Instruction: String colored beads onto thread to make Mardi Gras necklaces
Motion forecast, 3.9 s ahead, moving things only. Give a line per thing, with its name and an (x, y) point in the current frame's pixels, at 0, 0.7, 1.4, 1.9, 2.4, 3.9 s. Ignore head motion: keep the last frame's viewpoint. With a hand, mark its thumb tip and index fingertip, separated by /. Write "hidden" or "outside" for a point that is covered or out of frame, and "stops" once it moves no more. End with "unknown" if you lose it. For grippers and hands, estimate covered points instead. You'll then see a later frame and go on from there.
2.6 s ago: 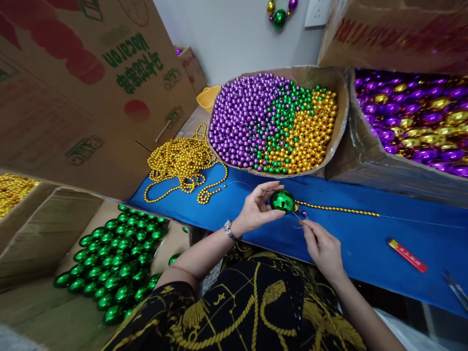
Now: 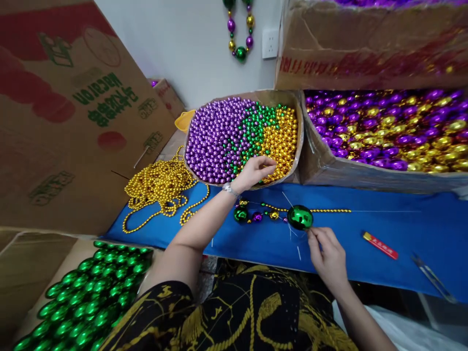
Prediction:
large green bead: (300, 217) (295, 217) (305, 233) (308, 226) stops
long thin needle: (287, 200) (281, 201) (300, 222) (334, 219) (335, 199) (309, 203)
small gold bead: (275, 164) (271, 191) (303, 221) hidden hidden hidden
left hand: (276, 171)/(278, 169) (270, 187)/(275, 186) (310, 220)/(306, 221) (348, 211)/(344, 211) (339, 147)/(344, 140) (305, 193)/(300, 171)
right hand: (309, 235)/(305, 231) (308, 234)/(303, 229) (318, 238)/(312, 232) (327, 226)/(320, 217) (336, 222)/(328, 210) (320, 224)/(315, 215)

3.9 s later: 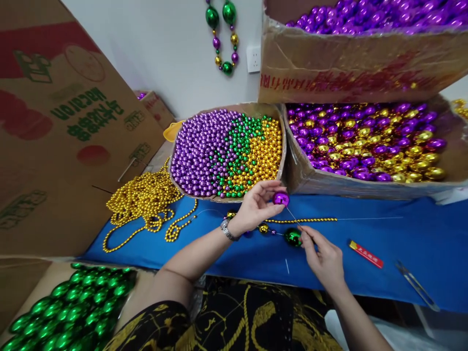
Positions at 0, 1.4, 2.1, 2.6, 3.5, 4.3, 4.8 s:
long thin needle: (292, 214) (281, 200) (298, 198) (309, 195) (285, 198) (288, 208) (299, 194)
purple oval bead: (281, 199) (293, 217) (309, 221) (319, 220) (296, 217) (295, 221) (301, 221)
small green bead: hidden (268, 179) (304, 212) (314, 208) (290, 207) (290, 212) (301, 214)
gold oval bead: hidden hidden hidden (335, 141) (278, 182) (279, 201) (299, 204)
left hand: (283, 208)/(279, 185) (267, 178)/(270, 176) (319, 169)/(330, 158) (332, 152)/(340, 139) (285, 187)/(277, 175) (286, 212)/(278, 192) (262, 177)/(263, 170)
right hand: (303, 237)/(298, 227) (301, 235)/(297, 227) (313, 237)/(309, 229) (323, 237)/(319, 228) (302, 234)/(298, 227) (300, 232)/(298, 230) (299, 233)/(295, 231)

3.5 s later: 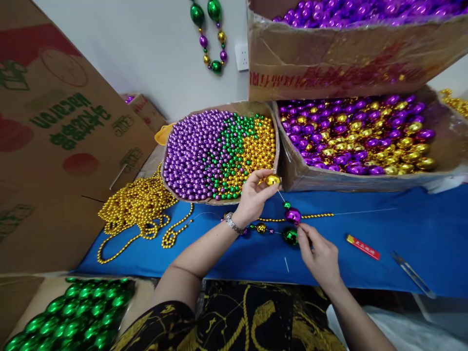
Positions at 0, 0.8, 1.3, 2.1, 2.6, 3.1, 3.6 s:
long thin needle: (282, 197) (284, 207) (295, 192) (267, 191) (270, 194) (305, 220) (348, 228)
purple oval bead: (292, 215) (293, 219) (299, 219) (288, 222) (289, 222) (318, 234) (317, 244)
small green bead: (287, 206) (287, 211) (298, 212) (282, 213) (284, 213) (312, 230) hidden
gold oval bead: (273, 181) (276, 200) (296, 202) (274, 201) (276, 202) (306, 225) (323, 241)
small purple bead: hidden hidden hidden (260, 183) (265, 188) (306, 220) hidden
left hand: (280, 186)/(272, 175) (282, 211)/(273, 192) (257, 177)/(258, 170) (260, 182)/(263, 177) (265, 187)/(266, 184) (307, 217)/(307, 218) (359, 225)/(350, 228)
right hand: (300, 232)/(296, 226) (298, 231)/(296, 228) (296, 231)/(293, 229) (293, 234)/(289, 230) (295, 236)/(291, 232) (316, 242)/(316, 230) (332, 238)/(324, 227)

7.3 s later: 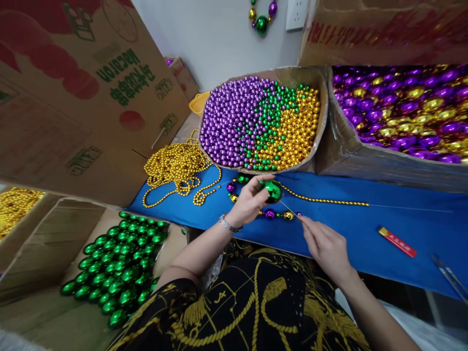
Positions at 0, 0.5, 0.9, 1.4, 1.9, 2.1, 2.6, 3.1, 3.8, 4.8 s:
large green bead: (271, 191) (291, 204) (314, 207) (319, 207) (320, 207) (321, 209) (328, 220) stops
long thin needle: (288, 208) (281, 192) (301, 187) (308, 187) (308, 188) (311, 189) (343, 209) (366, 193) (365, 188) (335, 190)
small gold bead: hidden hidden hidden (299, 147) (306, 172) (308, 175) hidden hidden hidden hidden
left hand: (269, 190)/(272, 178) (282, 204)/(288, 184) (281, 156)/(284, 155) (299, 151)/(301, 149) (305, 172)/(303, 167) (310, 177)/(304, 170) (346, 209)/(337, 208) (437, 146)/(448, 141) (411, 149)/(422, 140) (325, 145)/(331, 153)
right hand: (304, 228)/(296, 217) (304, 225)/(297, 219) (321, 225)/(316, 221) (328, 224)/(323, 220) (330, 227)/(324, 220) (332, 228)/(327, 221) (346, 229)/(342, 218) (369, 214)/(357, 205) (373, 216)/(358, 208) (347, 217)/(339, 209)

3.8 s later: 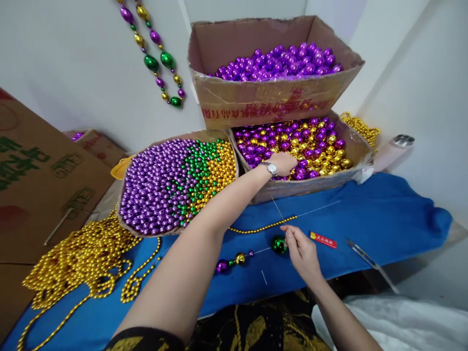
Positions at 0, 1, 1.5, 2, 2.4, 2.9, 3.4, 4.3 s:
long thin needle: (278, 211) (259, 221) (260, 224) (258, 228) (252, 213) (249, 215) (252, 215) (271, 204)
purple oval bead: hidden (240, 200) (246, 210) (244, 219) (264, 228) (262, 229) (266, 229) (286, 224)
small green bead: hidden hidden hidden hidden hidden (233, 201) (240, 205) (279, 214)
left hand: (293, 173)/(293, 167) (233, 190)/(242, 194) (244, 206)/(246, 201) (240, 215)/(243, 207) (210, 193)/(217, 194) (232, 200)/(236, 196) (239, 206)/(246, 201) (268, 180)/(271, 167)
right hand: (289, 233)/(281, 229) (274, 242)/(267, 237) (271, 242)/(265, 236) (266, 241)/(262, 235) (269, 241)/(267, 237) (268, 241)/(264, 239) (272, 240)/(267, 237) (291, 237)/(285, 235)

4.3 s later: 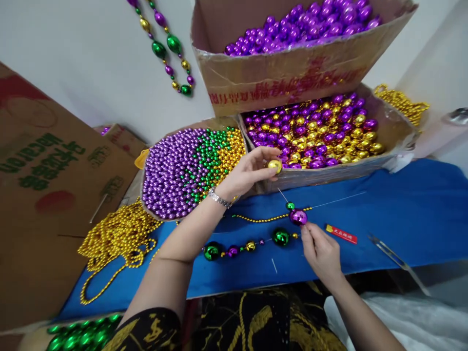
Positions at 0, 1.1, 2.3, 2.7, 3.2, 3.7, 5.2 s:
large green bead: (282, 237) (282, 237) (282, 237) (282, 237) (282, 237) (282, 237) (227, 237)
long thin needle: (283, 195) (268, 204) (261, 200) (250, 199) (250, 201) (286, 208) (360, 191)
partly strung bead necklace: (219, 242) (219, 242) (219, 242) (219, 242) (219, 242) (219, 242) (206, 246)
purple oval bead: (298, 216) (281, 218) (280, 223) (274, 223) (274, 224) (298, 227) (263, 235)
small green bead: (291, 206) (273, 209) (275, 217) (266, 215) (266, 216) (295, 222) (277, 234)
gold oval bead: (275, 167) (258, 198) (269, 208) (257, 206) (258, 207) (292, 216) (287, 232)
small purple bead: hidden hidden hidden (239, 191) (245, 194) (283, 209) (296, 232)
left hand: (279, 168)/(283, 154) (263, 204)/(259, 192) (198, 186)/(202, 187) (235, 191)/(237, 188) (242, 196)/(239, 193) (284, 208)/(283, 203) (204, 247)/(205, 233)
right hand: (303, 231)/(297, 227) (292, 231)/(287, 223) (284, 233)/(281, 230) (280, 235)/(277, 231) (282, 236)/(277, 232) (301, 234)/(302, 227) (347, 209)/(344, 213)

